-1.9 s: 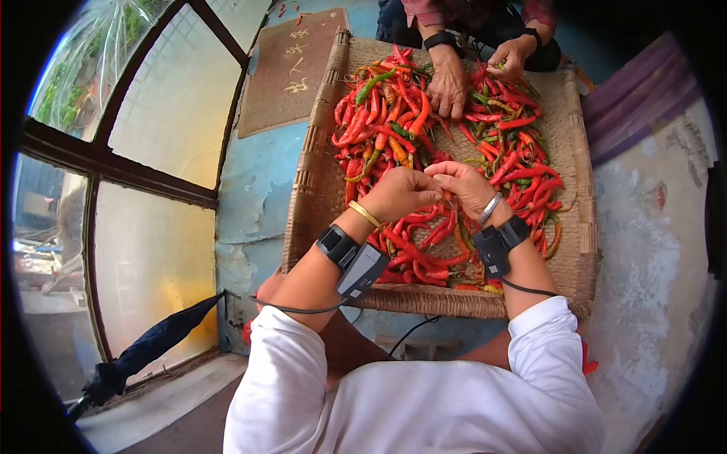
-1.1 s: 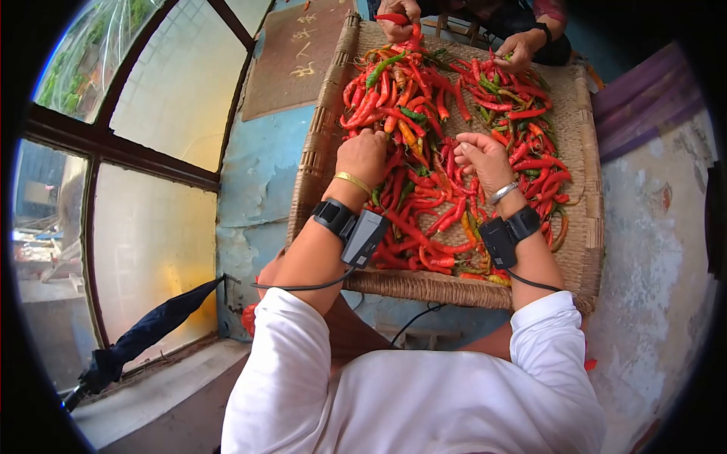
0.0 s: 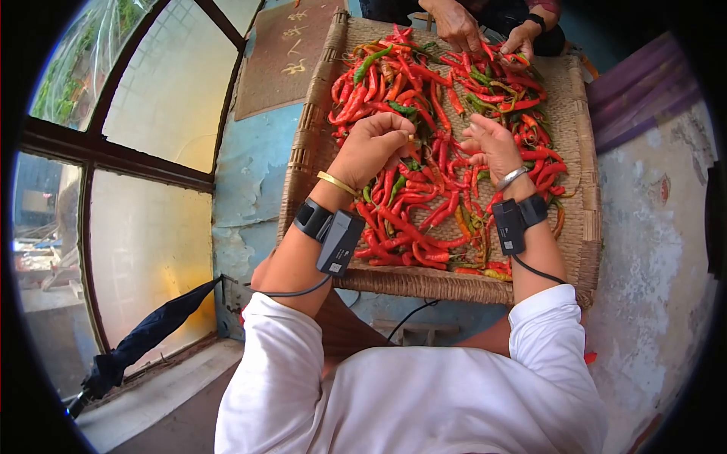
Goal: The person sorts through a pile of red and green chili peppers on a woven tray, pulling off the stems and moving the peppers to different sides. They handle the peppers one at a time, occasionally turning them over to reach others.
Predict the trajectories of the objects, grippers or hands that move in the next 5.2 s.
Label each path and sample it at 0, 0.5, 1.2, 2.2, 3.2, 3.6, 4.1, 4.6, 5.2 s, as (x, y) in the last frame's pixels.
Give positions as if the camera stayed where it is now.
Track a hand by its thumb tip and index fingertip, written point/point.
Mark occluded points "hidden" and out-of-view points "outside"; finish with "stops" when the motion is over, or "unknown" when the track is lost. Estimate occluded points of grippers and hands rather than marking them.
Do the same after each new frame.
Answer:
small orange chili pepper: (412, 149) (421, 172) (451, 84) hidden hidden hidden hidden hidden hidden
green chili pepper: (396, 187) (396, 187) hidden (445, 147) (479, 104) (479, 104) hidden hidden hidden
red chili pepper: hidden hidden hidden hidden (427, 154) (491, 88) hidden hidden hidden
orange chili pepper: hidden hidden hidden hidden hidden (404, 186) (415, 186) (473, 110) (464, 106)
left hand: (403, 131)/(409, 133) (418, 141)/(424, 143) (396, 191)/(390, 183) (414, 168)/(412, 165) (424, 177)/(416, 178) (384, 166)/(377, 161) (403, 194)/(392, 189) (372, 179)/(360, 175) (369, 190)/(364, 185)
right hand: (473, 123)/(469, 117) (419, 176)/(416, 181) (420, 182)/(416, 175) (445, 148)/(439, 153) (424, 159)/(423, 165) (498, 117)/(487, 119) (423, 191)/(418, 178) (469, 132)/(464, 134) (420, 178)/(418, 170)

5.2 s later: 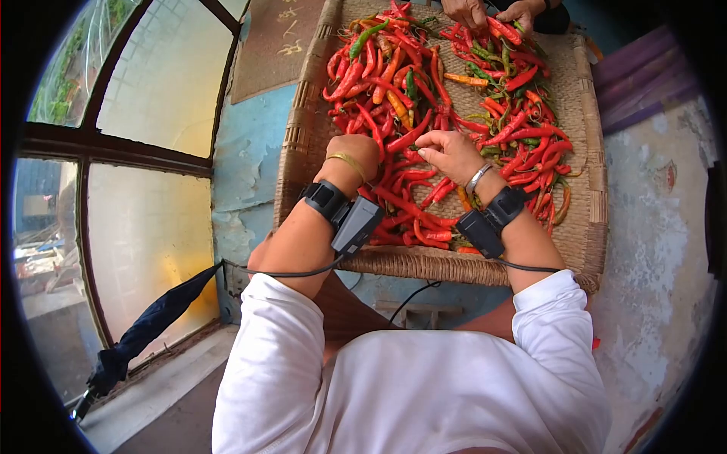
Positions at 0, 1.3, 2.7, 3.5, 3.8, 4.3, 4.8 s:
red chili pepper: hidden (402, 175) (437, 152) hidden hidden hidden hidden
yellow-orange chili pepper: (399, 108) (399, 108) (399, 108) (399, 108) (389, 117) (425, 135) (443, 61)
left hand: (368, 167)/(362, 161) (389, 195)/(384, 185) (413, 149)/(410, 152) (386, 131)/(377, 133) (379, 115)/(373, 119) (375, 121)/(387, 99) (380, 122)/(381, 116)
right hand: (421, 153)/(419, 145) (410, 199)/(409, 184) (447, 152)/(439, 139) (412, 125)/(424, 109) (393, 145)/(397, 144) (447, 146)/(446, 154) (435, 134)/(436, 114)

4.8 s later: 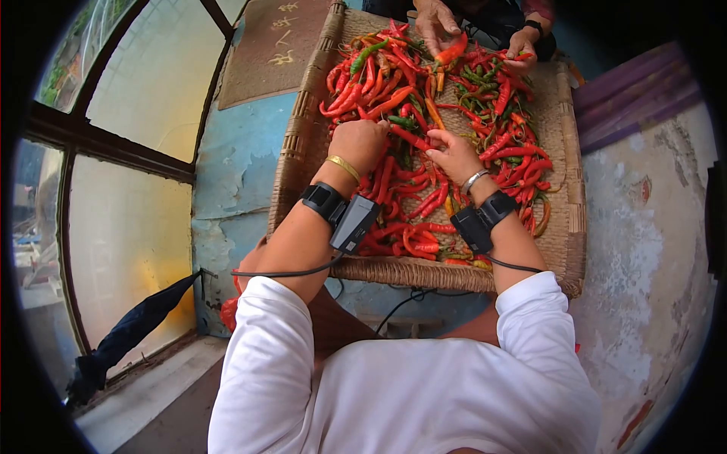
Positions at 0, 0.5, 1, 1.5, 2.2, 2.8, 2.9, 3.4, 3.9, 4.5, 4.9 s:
long red chili pepper: (410, 137) (421, 161) (446, 131) hidden hidden hidden hidden hidden hidden hidden hidden
thin yellow-orange chili pepper: hidden hidden hidden hidden hidden (423, 160) (422, 161) (433, 160) (449, 134) (458, 128) hidden
left hand: (377, 137)/(377, 131) (406, 143)/(402, 135) (380, 146)/(373, 145) (400, 163)/(397, 158) (396, 136)/(390, 138) (391, 159)/(388, 151) (388, 160)/(386, 151) (384, 163)/(380, 156) (420, 183)/(412, 190) (407, 181)/(399, 178) (414, 182)/(402, 186)
right hand: (427, 150)/(428, 132) (439, 176)/(438, 172) (463, 140)/(459, 143) (477, 113)/(479, 99) (448, 134)/(440, 135) (428, 160)/(432, 153) (423, 170)/(431, 162) (441, 161)/(448, 170) (471, 118)/(471, 114) (472, 137)/(466, 133) (442, 154)/(445, 136)

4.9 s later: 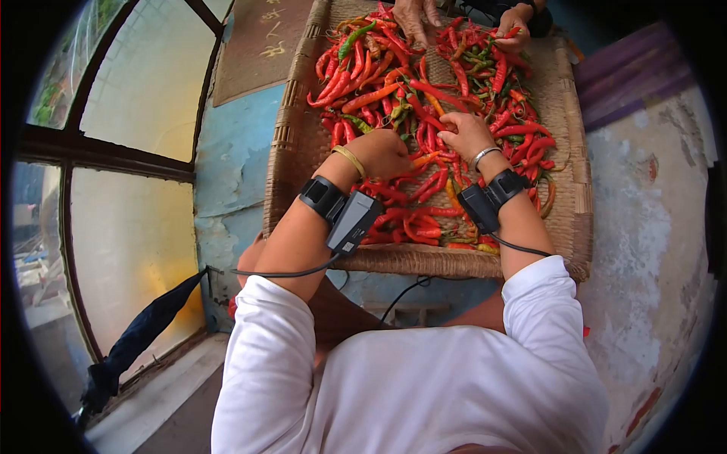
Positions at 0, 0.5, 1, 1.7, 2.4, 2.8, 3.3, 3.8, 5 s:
red chili pepper: hidden hidden (410, 158) (436, 145) hidden hidden hidden hidden hidden
slender red chili pepper: hidden hidden hidden hidden (407, 137) (422, 133) (423, 131) (424, 130) hidden
left hand: (411, 166)/(398, 170) (405, 151)/(402, 152) (398, 151)/(394, 148) (390, 124)/(392, 113) (370, 130)/(368, 131) (365, 138)/(365, 132) (402, 136)/(395, 137) (376, 146)/(364, 140) (357, 108)/(333, 73)
right hand: (439, 135)/(442, 117) (451, 128)/(453, 123) (426, 154)/(419, 143) (443, 133)/(439, 135) (427, 147)/(431, 140) (453, 119)/(451, 117) (418, 127)/(412, 127) (487, 85)/(476, 85) (453, 102)/(451, 109)

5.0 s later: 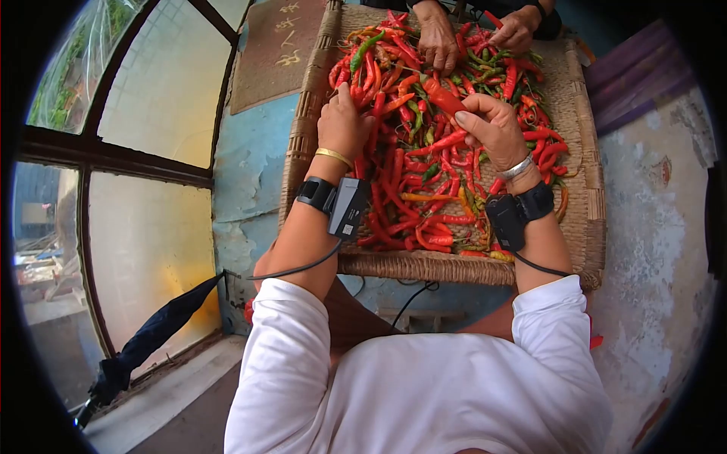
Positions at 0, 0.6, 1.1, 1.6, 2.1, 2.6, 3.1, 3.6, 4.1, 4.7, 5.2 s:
orange-red chili pepper: hidden hidden hidden hidden (445, 191) (469, 134) (460, 154) (460, 154) (460, 154) hidden hidden
short red chili pepper: hidden hidden hidden (414, 161) (410, 170) (415, 155) (404, 135) hidden hidden hidden hidden
left hand: (369, 118)/(344, 84) (386, 140)/(373, 137) (403, 159)/(389, 155) (418, 178)/(401, 175) (412, 180)/(404, 171) (420, 168)/(395, 168) (414, 144)/(399, 148) (418, 139)/(413, 135) (415, 150)/(407, 144) (411, 162)/(400, 155) (414, 169)/(404, 161)
right hand: (459, 111)/(458, 117) (467, 108)/(467, 117) (424, 130)/(423, 126) (432, 180)/(429, 165) (451, 187)/(449, 179) (484, 106)/(473, 111) (407, 178)/(399, 174) (486, 117)/(477, 108) (448, 150)/(447, 140) (505, 106)/(510, 85) (464, 163)/(459, 155)

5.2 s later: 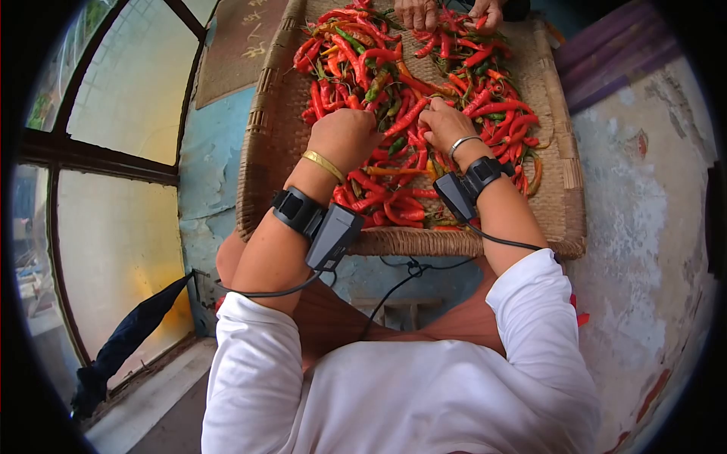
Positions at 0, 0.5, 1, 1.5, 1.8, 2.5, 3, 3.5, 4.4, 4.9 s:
red chili pepper: hidden hidden hidden (421, 109) (448, 101) hidden hidden hidden hidden hidden
plump red chili pepper: hidden hidden hidden hidden hidden (367, 117) (396, 125) (405, 139) (437, 71) hidden
left hand: (378, 139)/(367, 132) (381, 140)/(370, 132) (383, 140)/(370, 133) (368, 140)/(355, 133) (361, 136)/(347, 132) (368, 137)/(361, 124) (388, 143)/(395, 112) (376, 141)/(377, 129) (361, 89)/(352, 64) (362, 136)/(364, 115)
right hand: (431, 135)/(425, 128) (438, 100)/(440, 110) (405, 120)/(396, 104) (417, 111)/(419, 104) (462, 80)/(455, 91) (374, 132)/(371, 119) (402, 137)/(404, 141) (429, 161)/(427, 159) (432, 85)/(423, 81) (390, 131)/(377, 107)

